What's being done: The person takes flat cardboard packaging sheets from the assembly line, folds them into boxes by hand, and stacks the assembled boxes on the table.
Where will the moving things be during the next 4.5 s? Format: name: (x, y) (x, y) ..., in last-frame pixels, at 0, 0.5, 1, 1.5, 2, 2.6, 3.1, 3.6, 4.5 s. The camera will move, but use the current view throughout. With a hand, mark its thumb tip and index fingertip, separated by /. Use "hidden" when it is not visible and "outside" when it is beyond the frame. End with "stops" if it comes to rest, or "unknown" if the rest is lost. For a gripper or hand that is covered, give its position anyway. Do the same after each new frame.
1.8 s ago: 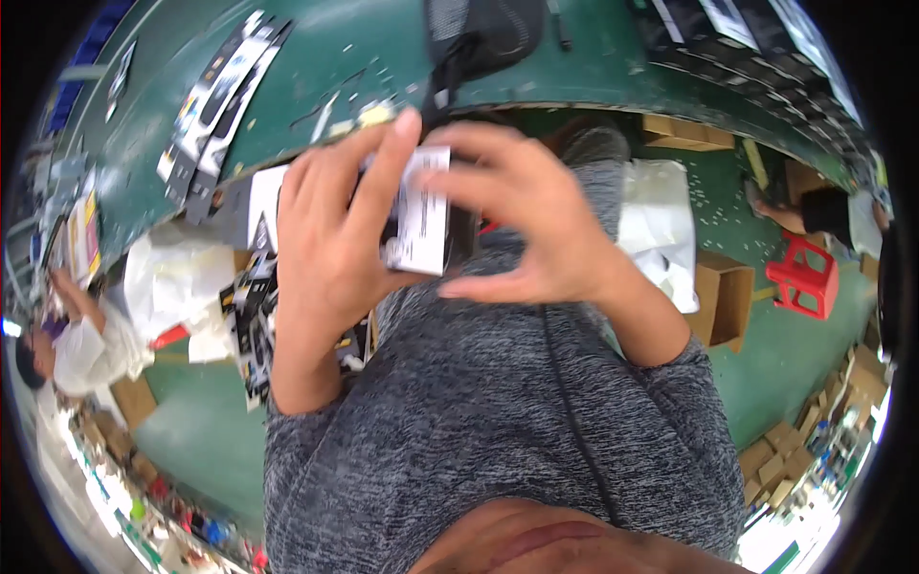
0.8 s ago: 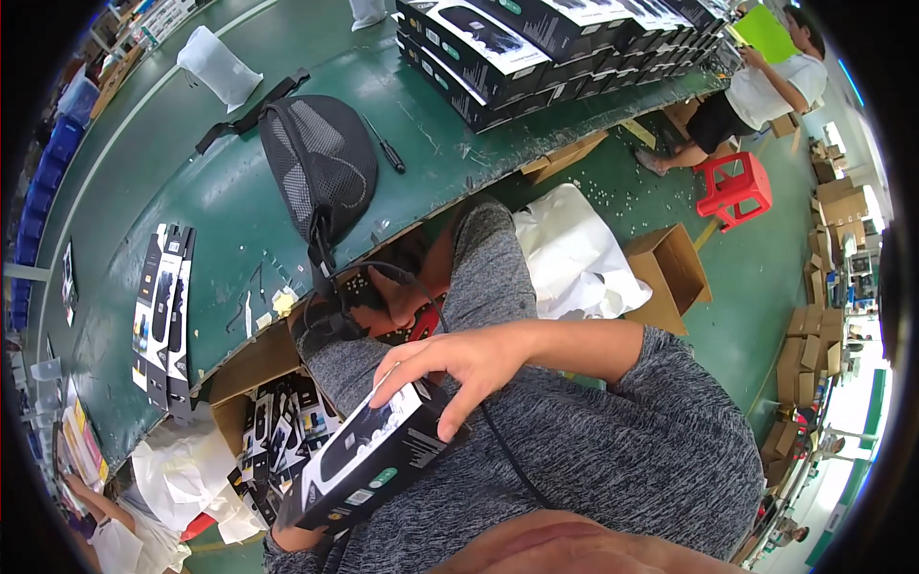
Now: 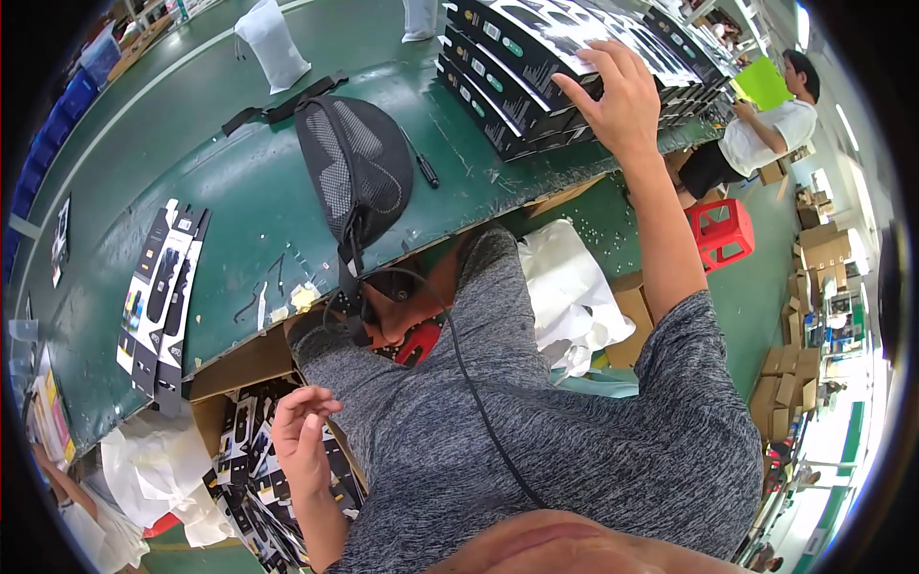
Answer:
black and white packaging box: (155, 294) (157, 311) (117, 253) (333, 338) (369, 352) (336, 351) (389, 364) (426, 375) (449, 400)
left hand: (312, 416)/(309, 392) (176, 296)/(144, 270) (99, 299)/(100, 269) (378, 402)/(264, 340) (415, 441)/(339, 286) (373, 408)/(284, 317) (413, 418)/(305, 323) (438, 424)/(335, 338) (456, 471)/(395, 311)
right hand: (556, 76)/(584, 53) (498, 261)/(497, 233) (458, 360)/(448, 336) (391, 390)/(358, 342) (424, 440)/(371, 330) (435, 385)/(414, 340) (428, 410)/(386, 279) (454, 422)/(422, 349) (484, 402)/(489, 317)

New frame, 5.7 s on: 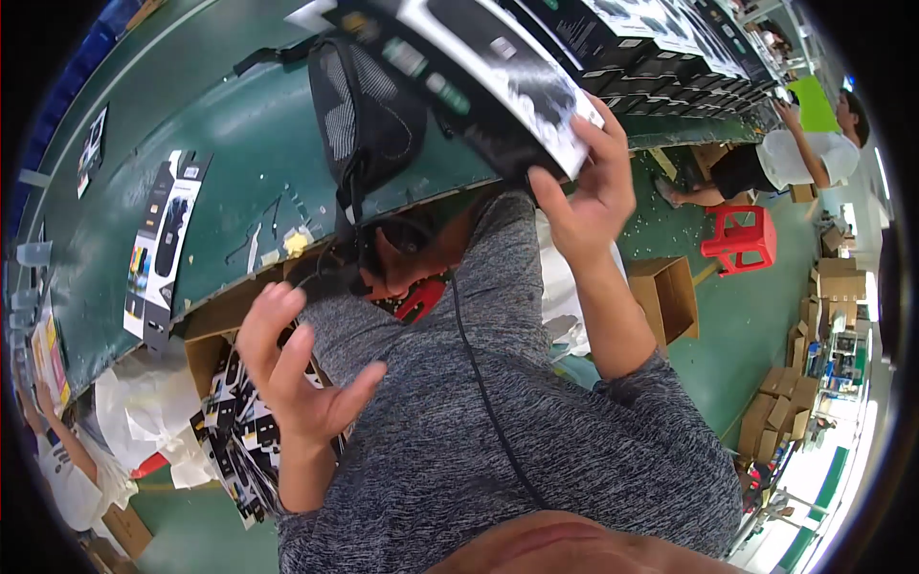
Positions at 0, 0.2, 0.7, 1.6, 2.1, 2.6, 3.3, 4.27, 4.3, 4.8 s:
black and white packaging box: (481, 79) (492, 71) (490, 63) stops
black and white packaging box: (164, 247) (164, 247) (164, 247) (159, 244) (298, 227) (304, 293) (327, 255) (371, 280) (373, 276) (386, 312)
left hand: (387, 368)/(307, 320) (413, 303)/(388, 231) (493, 123)/(502, 74) (178, 278)/(134, 243) (250, 314)/(233, 278) (392, 398)/(273, 224) (376, 327)/(300, 280) (393, 351)/(317, 251) (393, 347)/(317, 261) (396, 372)/(357, 319)
right hand: (518, 174)/(560, 120) (496, 142)/(524, 106) (493, 260)/(492, 250) (499, 254)/(498, 251) (430, 284)/(415, 226) (387, 369)/(314, 280) (377, 356)/(390, 207) (405, 344)/(408, 219) (405, 336)/(417, 239) (416, 379)/(412, 245)

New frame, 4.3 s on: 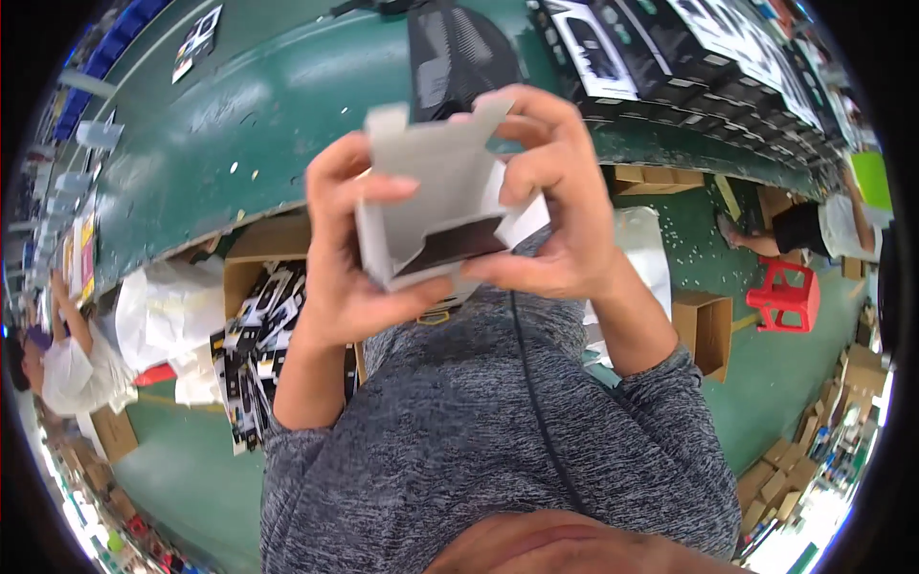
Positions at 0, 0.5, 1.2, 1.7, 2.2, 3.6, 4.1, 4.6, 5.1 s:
black and white packaging box: (448, 208) (536, 248) (525, 288) (486, 315) (458, 309) (613, 38) (589, 30) stops
left hand: (446, 288)/(400, 178) (444, 312)/(436, 226) (415, 375)/(409, 296) (440, 386)/(411, 211) (451, 365)/(433, 209) (619, 127)/(650, 54) (596, 95)/(607, 30) (465, 76)/(476, 17) (288, 48)/(275, 40)
right hand: (464, 276)/(504, 177) (469, 317)/(501, 177) (459, 397)/(475, 320) (438, 335)/(420, 218) (410, 284)/(406, 220) (545, 214)/(555, 189) (543, 221)/(544, 216) (538, 210)/(544, 200) (515, 158)/(521, 152)

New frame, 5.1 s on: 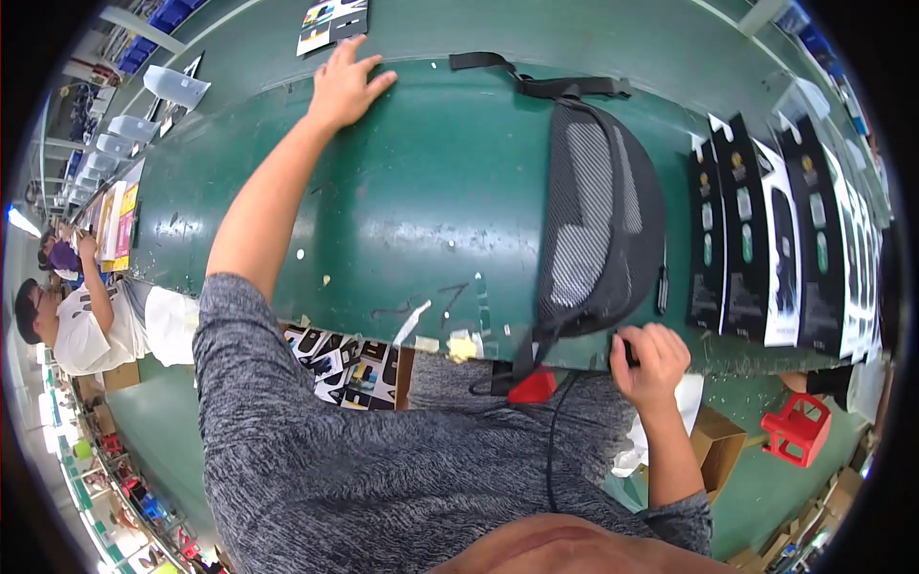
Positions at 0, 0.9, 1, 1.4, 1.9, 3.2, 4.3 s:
black and white packaging box: (333, 23) (284, 12) (276, 34) (498, 342) (501, 402) (496, 493) (528, 558)
left hand: (392, 77)/(377, 57) (266, 9)/outside (214, 51)/(204, 41) (356, 438)/(317, 401) (530, 528)/(506, 360) (508, 535)/(487, 484) outside
right hand: (619, 337)/(627, 338) (619, 336)/(627, 334) (618, 334)/(628, 333) (529, 416)/(519, 364) (498, 494)/(530, 445) (503, 517)/(547, 504) outside/(519, 570)

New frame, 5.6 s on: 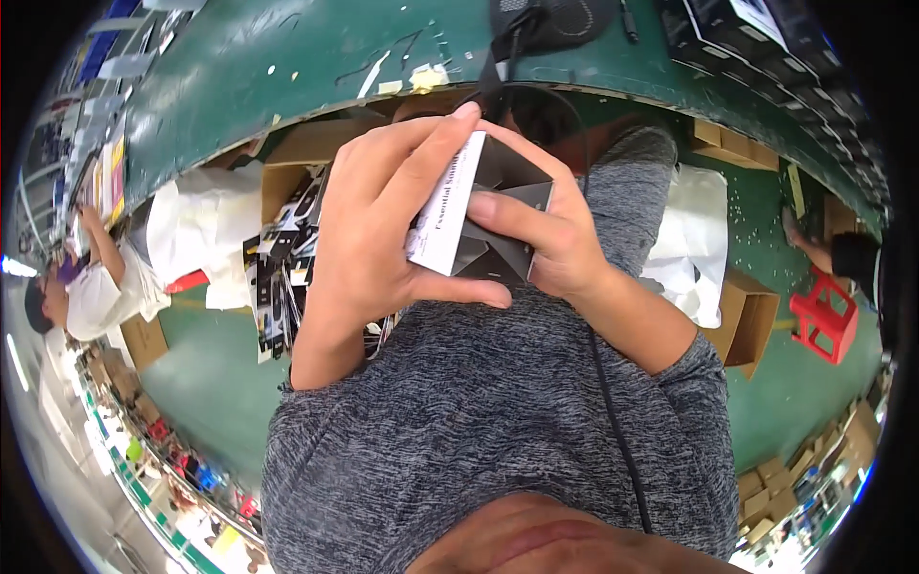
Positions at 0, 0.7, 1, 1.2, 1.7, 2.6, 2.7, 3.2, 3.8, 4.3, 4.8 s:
black and white packaging box: (481, 208) (463, 198) (647, 128) hidden hidden hidden hidden hidden hidden hidden hidden
left hand: (501, 301)/(475, 111) (483, 252)/(472, 121) (503, 184)/(578, 120) (628, 5)/(752, 11) unknown
right hand: (471, 203)/(451, 130) (501, 267)/(500, 124) (559, 287)/(649, 153) (674, 104)/(689, 85) (674, 85)/(685, 95) (650, 78)/(664, 89) (652, 79)/(664, 89) (678, 88)/(683, 94) (710, 68)/(708, 67) (336, 563)/(320, 549) (460, 455)/(458, 414)

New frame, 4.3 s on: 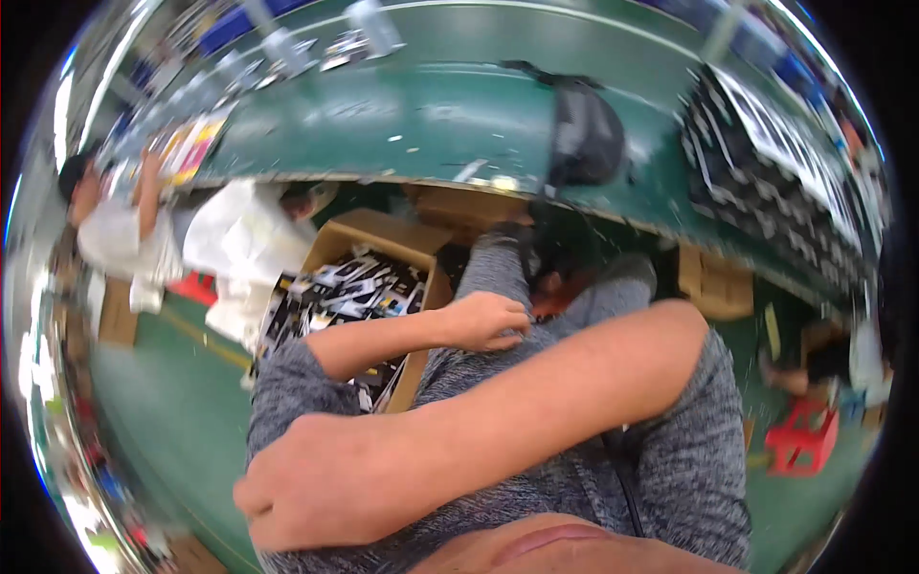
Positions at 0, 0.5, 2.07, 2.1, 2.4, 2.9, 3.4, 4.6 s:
black and white packaging box: (345, 53) (345, 53) (345, 53) (345, 53) (345, 53) (345, 53) (345, 53) (404, 113)
left hand: (513, 343)/(515, 332) (627, 286)/(638, 295) (505, 268)/(514, 262) (526, 251)/(540, 247) (693, 495)/(842, 452) (318, 445)/(401, 430) (401, 115)/(403, 116) (400, 210)/(385, 152)
right hand: (305, 547)/(288, 527) (500, 415)/(494, 396) (592, 311)/(595, 310) (592, 312)/(595, 311) (602, 315)/(605, 314) (595, 314)/(597, 313) (655, 200)/(656, 200) (657, 190)/(647, 195)

